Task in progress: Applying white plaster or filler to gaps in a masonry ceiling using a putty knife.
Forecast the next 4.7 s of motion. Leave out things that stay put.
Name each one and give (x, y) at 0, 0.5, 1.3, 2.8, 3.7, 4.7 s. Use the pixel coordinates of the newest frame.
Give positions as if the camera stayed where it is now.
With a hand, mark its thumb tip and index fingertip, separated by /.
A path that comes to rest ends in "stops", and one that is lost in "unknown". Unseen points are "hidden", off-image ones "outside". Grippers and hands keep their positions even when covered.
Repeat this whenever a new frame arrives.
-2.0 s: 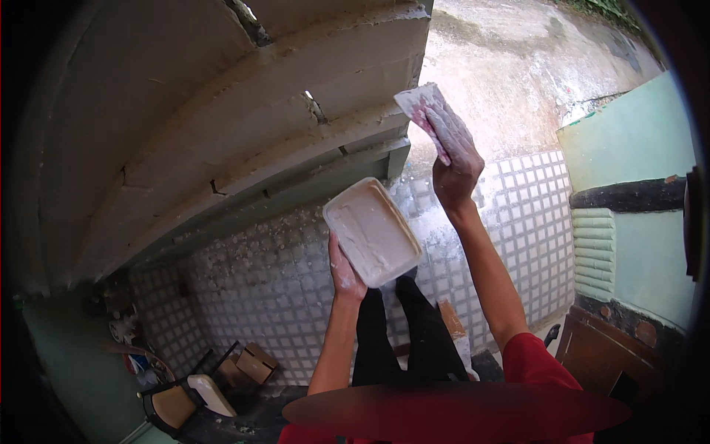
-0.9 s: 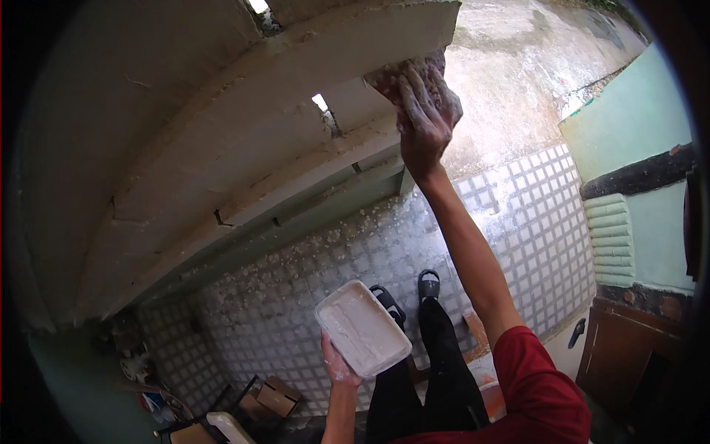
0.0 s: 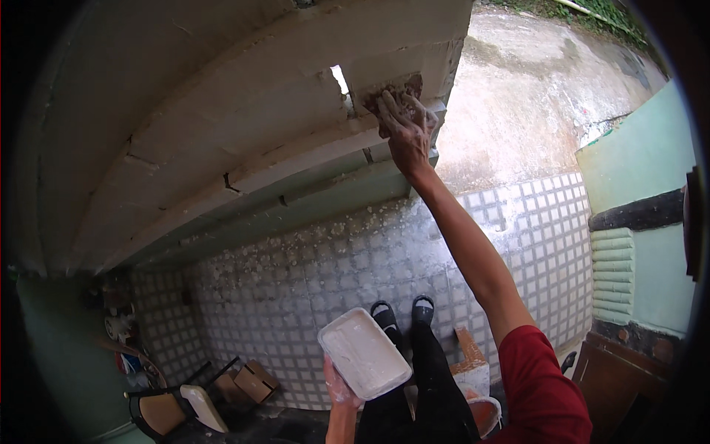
white plastic plaster tub: (364, 354) (351, 357) (349, 359) (334, 354) (339, 356) (331, 366)
flat plaster-covered putty knife: (394, 94) (399, 85) (395, 75) (421, 105) (402, 87) (350, 104)
left hand: (325, 355)/(345, 337) (311, 360)/(331, 343) (309, 361)/(328, 343) (290, 356)/(309, 336) (297, 355)/(317, 335) (291, 366)/(311, 347)
right hand: (387, 124)/(378, 105) (390, 112)/(384, 91) (383, 104)/(381, 78) (415, 115)/(415, 105) (401, 113)/(401, 79) (357, 120)/(350, 86)

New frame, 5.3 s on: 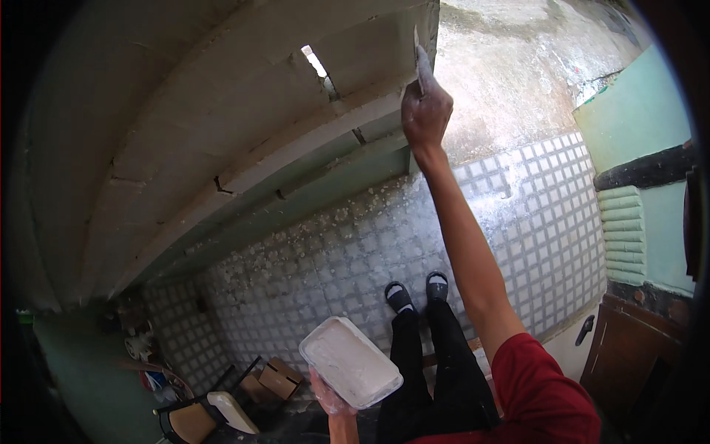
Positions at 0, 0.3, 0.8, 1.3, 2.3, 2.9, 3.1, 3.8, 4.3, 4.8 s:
white plastic plaster tub: (351, 363) (354, 362) (349, 365) (344, 365) (346, 369) (344, 369) (344, 369) (345, 370) (339, 374) (338, 376)
flat plaster-covered putty knife: (420, 62) (338, 86) (369, 92) (351, 77) (357, 100) (330, 94) (360, 86) (371, 101) (378, 102) (401, 76)
left hand: (308, 369)/(324, 346) (312, 369)/(327, 347) (307, 374)/(321, 351) (303, 373)/(320, 350) (305, 375)/(321, 353) (303, 375)/(318, 354) (304, 374)/(320, 353) (302, 376)/(318, 355) (299, 381)/(315, 359) (296, 383)/(314, 361)
right hand: (412, 82)/(416, 46) (353, 111)/(338, 86) (361, 91)/(363, 86) (349, 73)/(352, 65) (362, 120)/(356, 105) (345, 127)/(335, 93) (361, 118)/(348, 77) (359, 109)/(355, 99) (368, 103)/(366, 92) (390, 94)/(388, 80)

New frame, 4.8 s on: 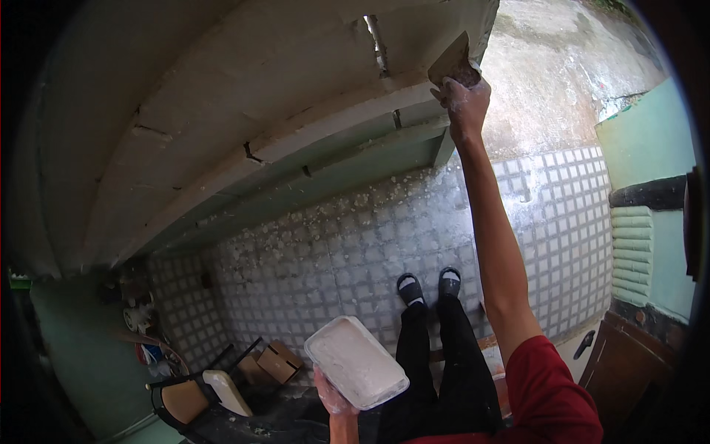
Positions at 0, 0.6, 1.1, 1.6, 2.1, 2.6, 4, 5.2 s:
flat plaster-covered putty knife: (454, 64) (419, 48) (422, 59) (424, 78) (431, 79) (374, 75) (447, 31) (400, 50)
right hand: (442, 80)/(440, 67) (413, 83)/(412, 57) (414, 86)/(410, 56) (414, 97)/(408, 69) (440, 104)/(432, 67) (400, 108)/(382, 64) (436, 58)/(437, 26) (410, 84)/(398, 44)

